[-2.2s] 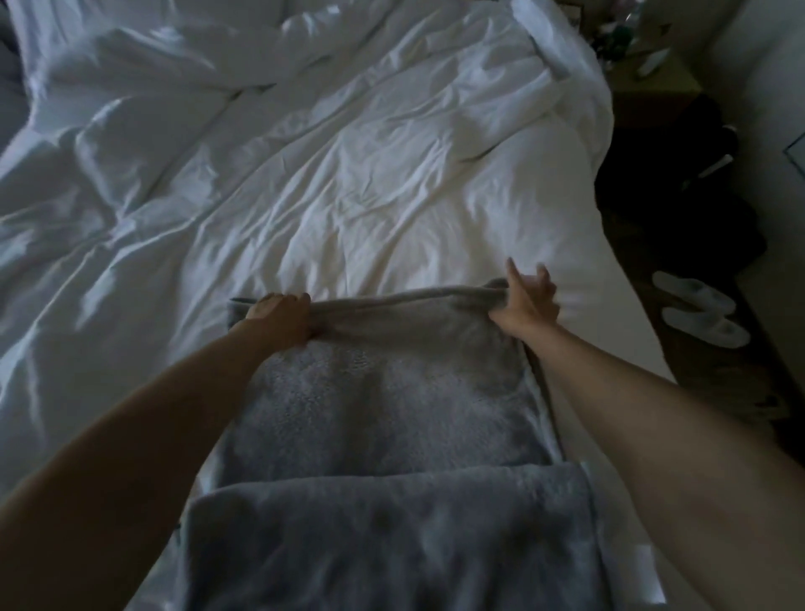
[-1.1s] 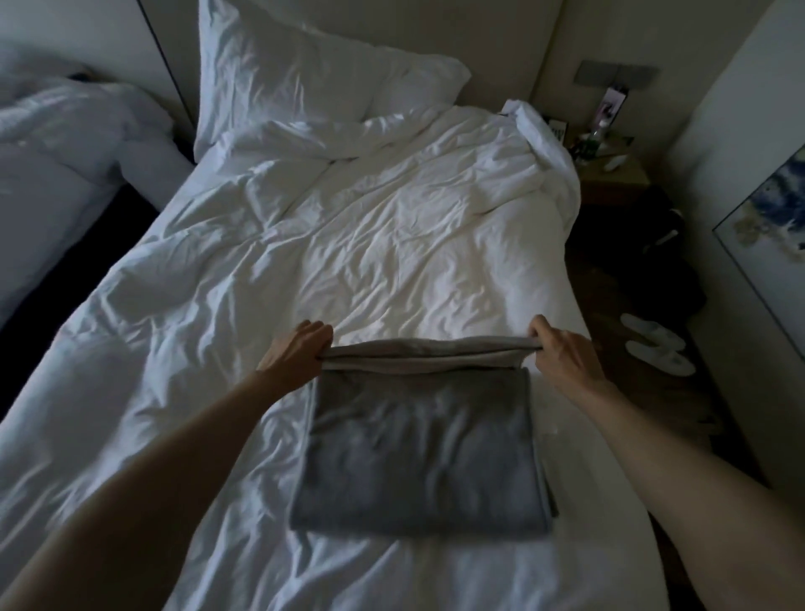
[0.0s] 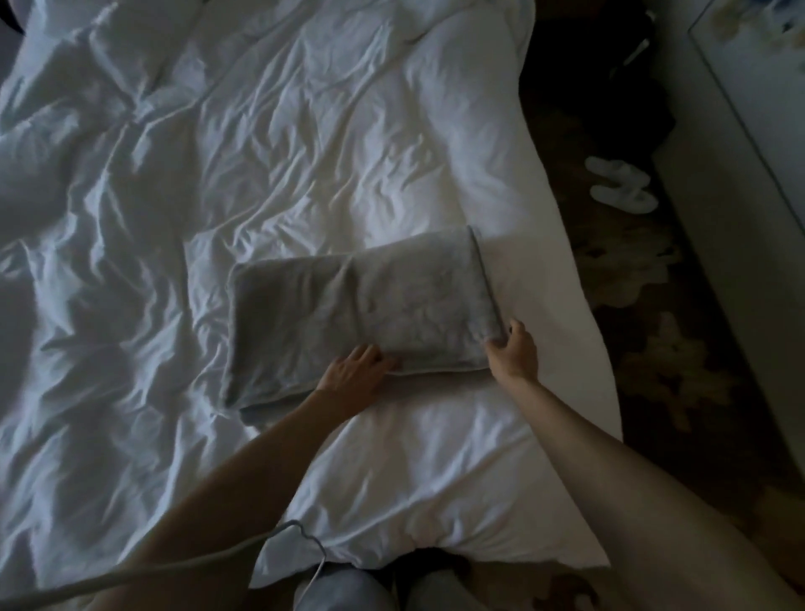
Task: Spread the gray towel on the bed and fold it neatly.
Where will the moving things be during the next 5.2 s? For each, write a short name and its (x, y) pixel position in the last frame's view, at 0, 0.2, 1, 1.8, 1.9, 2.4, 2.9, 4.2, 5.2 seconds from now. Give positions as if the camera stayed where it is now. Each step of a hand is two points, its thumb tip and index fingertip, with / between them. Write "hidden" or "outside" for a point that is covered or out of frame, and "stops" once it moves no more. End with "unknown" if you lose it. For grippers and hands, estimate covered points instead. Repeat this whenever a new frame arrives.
light gray towel: (358, 321) (360, 318) (383, 312) (375, 303) (374, 305) (366, 320) (370, 323) (267, 337) (292, 338)
left hand: (381, 382)/(393, 359) (391, 372)/(394, 364) (419, 272)/(398, 252) (468, 281)/(443, 235) (467, 302)/(445, 254) (433, 389)/(451, 341) (330, 321)/(312, 283) (235, 393)/(243, 386) (251, 378)/(241, 387)
right hand: (488, 340)/(509, 323) (490, 332)/(506, 322) (470, 219)/(473, 240) (482, 248)/(472, 241) (483, 249)/(479, 239) (487, 323)/(497, 320) (413, 311)/(420, 267) (228, 325)/(279, 273) (320, 366)/(351, 354)

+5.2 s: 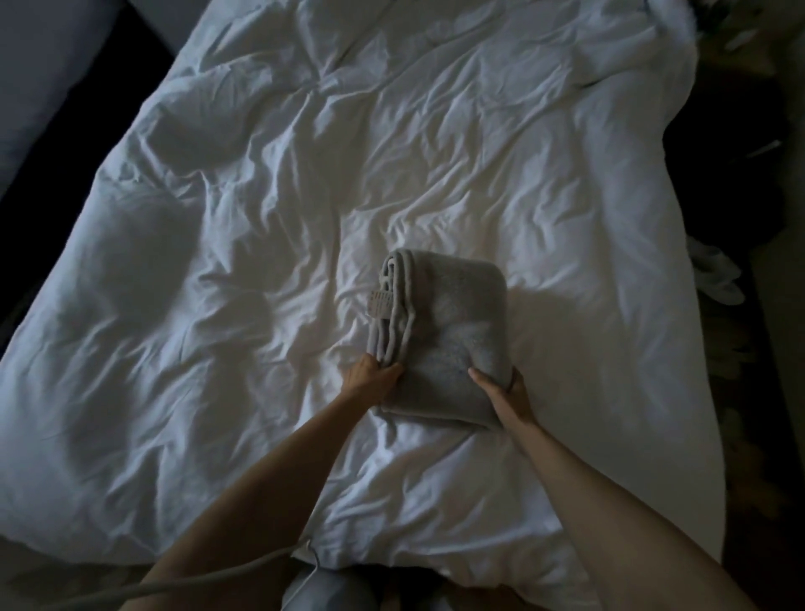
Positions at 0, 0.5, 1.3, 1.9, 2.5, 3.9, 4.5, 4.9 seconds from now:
light gray towel: (443, 338) (447, 352) (448, 351) (438, 348) (438, 350) (487, 385) (469, 386) (475, 389)
left hand: (397, 364)/(377, 369) (399, 384)/(375, 392) (368, 378)/(370, 382) (360, 396)/(365, 400) (377, 409)/(381, 408) (418, 360)/(420, 353) (423, 369)/(394, 380) (427, 371)/(413, 375)
right hand: (469, 373)/(490, 368) (473, 382)/(502, 374) (403, 444)/(407, 375) (402, 412)/(411, 358) (403, 397)/(407, 355) (501, 440)/(514, 447) (495, 336)/(533, 308) (505, 342)/(506, 337)

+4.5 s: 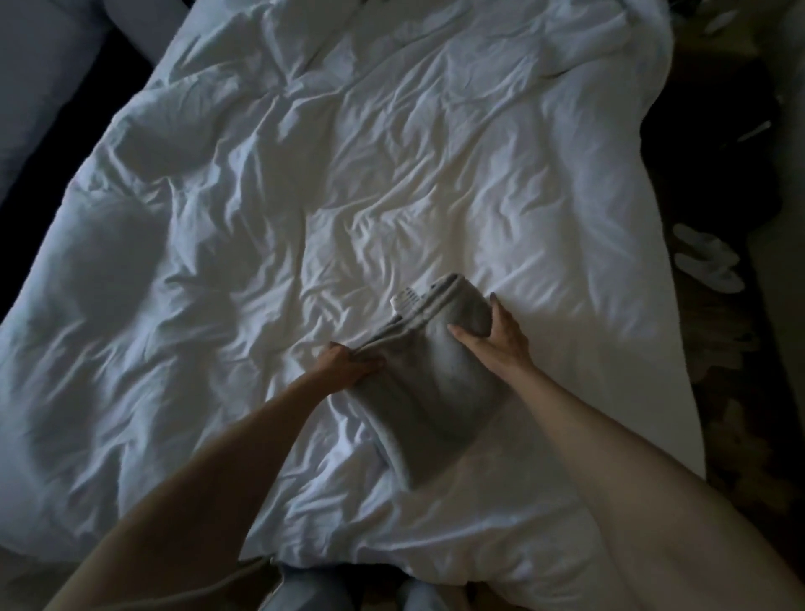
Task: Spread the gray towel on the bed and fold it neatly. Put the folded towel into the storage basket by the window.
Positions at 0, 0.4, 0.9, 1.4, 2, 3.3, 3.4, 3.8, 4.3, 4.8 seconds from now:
light gray towel: (428, 378) (437, 381) (441, 382) (426, 385) (433, 387) outside outside hidden outside hidden
left hand: (381, 362)/(353, 374) (386, 364)/(375, 368) (428, 366)/(421, 332) (415, 386)/(403, 348) (379, 378)/(353, 387) unknown
right hand: (450, 326)/(493, 297) (465, 333)/(470, 329) (468, 376)/(472, 336) (434, 382)/(446, 341) (465, 387)/(511, 361) outside outside unknown

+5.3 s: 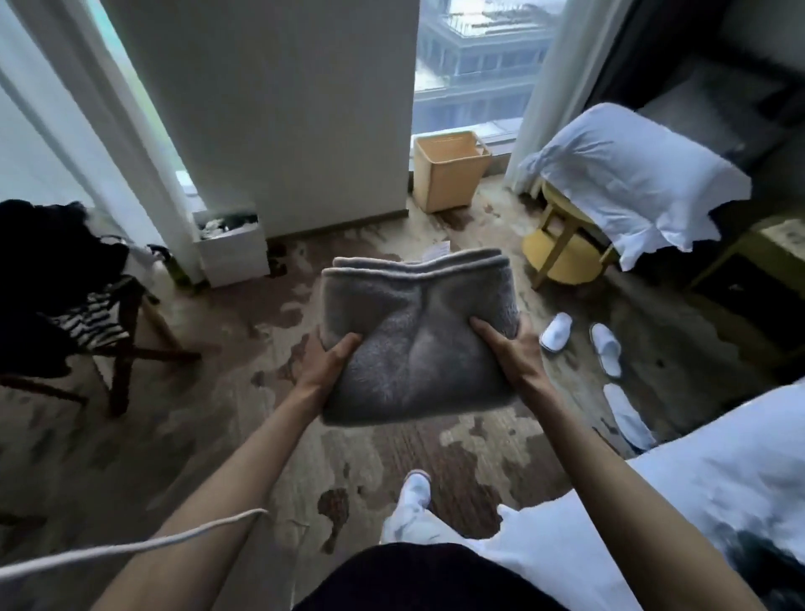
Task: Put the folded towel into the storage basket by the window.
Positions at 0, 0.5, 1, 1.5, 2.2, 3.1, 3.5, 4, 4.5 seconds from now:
light gray towel: (420, 338) (430, 173) (457, 97) (469, 87) (453, 130) (444, 177) (443, 188) (444, 183) (462, 110)
left hand: (360, 334)/(351, 327) (396, 157)/(388, 165) (433, 87)/(429, 91) (449, 82)/(444, 83) (439, 130)/(436, 125) (434, 183)/(424, 173) (439, 199)/(434, 182) (438, 190)/(438, 186) (465, 110)/(463, 117)
right hand: (474, 316)/(494, 313) (462, 153)/(476, 160) (480, 83)/(495, 95) (488, 78)/(496, 83) (464, 127)/(469, 133) (454, 178)/(455, 167) (454, 193)/(444, 181) (456, 185)/(451, 180) (479, 111)/(479, 118)

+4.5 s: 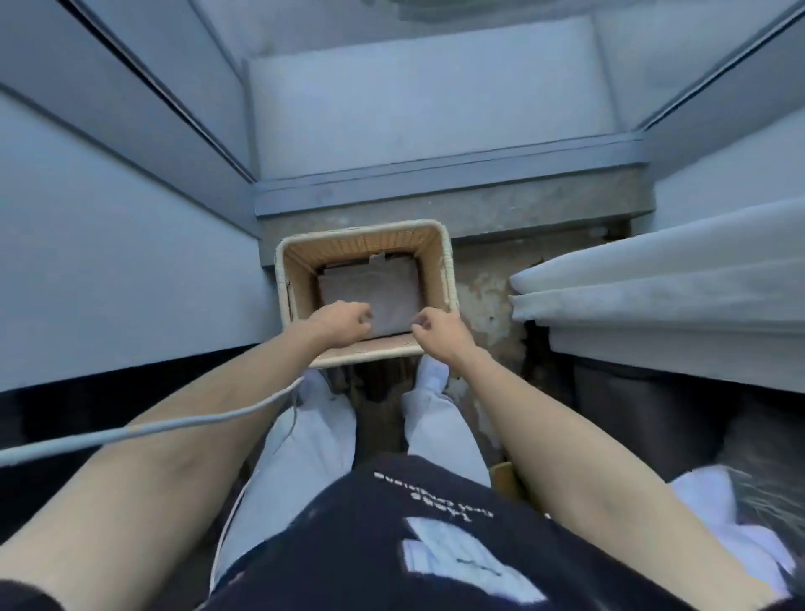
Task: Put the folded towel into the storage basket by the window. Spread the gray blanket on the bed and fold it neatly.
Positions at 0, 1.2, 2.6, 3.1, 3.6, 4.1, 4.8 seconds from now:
left hand: (367, 324)/(370, 317) outside outside outside outside outside outside
right hand: (415, 326)/(419, 325) outside outside outside outside outside outside

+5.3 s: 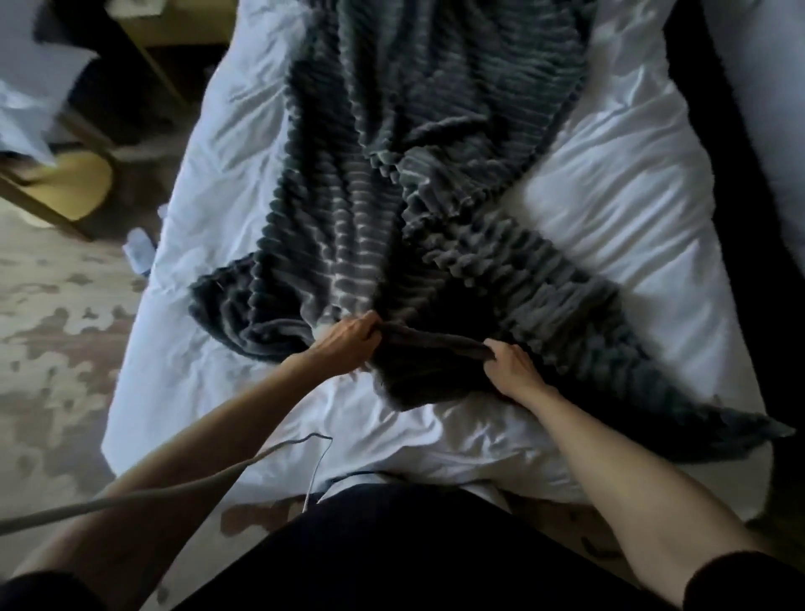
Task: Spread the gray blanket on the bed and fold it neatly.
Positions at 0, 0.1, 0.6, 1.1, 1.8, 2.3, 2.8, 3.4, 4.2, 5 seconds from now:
dark gray ribbed blanket: (415, 202) (419, 202) (402, 227) outside (433, 81) (424, 119) (435, 54) (431, 146) (417, 149) (424, 98)
left hand: (375, 332)/(374, 331) (375, 328)/(375, 313) (391, 355)/(390, 334) outside (350, 189)/(353, 171) (318, 236)/(314, 221) (335, 34)/(331, 28) (471, 283)/(476, 262) (506, 231)/(515, 233) (531, 235)/(527, 228)
right hand: (490, 363)/(478, 356) (512, 349)/(510, 333) (520, 377)/(514, 348) outside (603, 169)/(594, 155) (581, 230)/(593, 222) (629, 26)/(637, 25) (585, 296)/(583, 286) (555, 252)/(565, 247) (772, 257)/(788, 254)

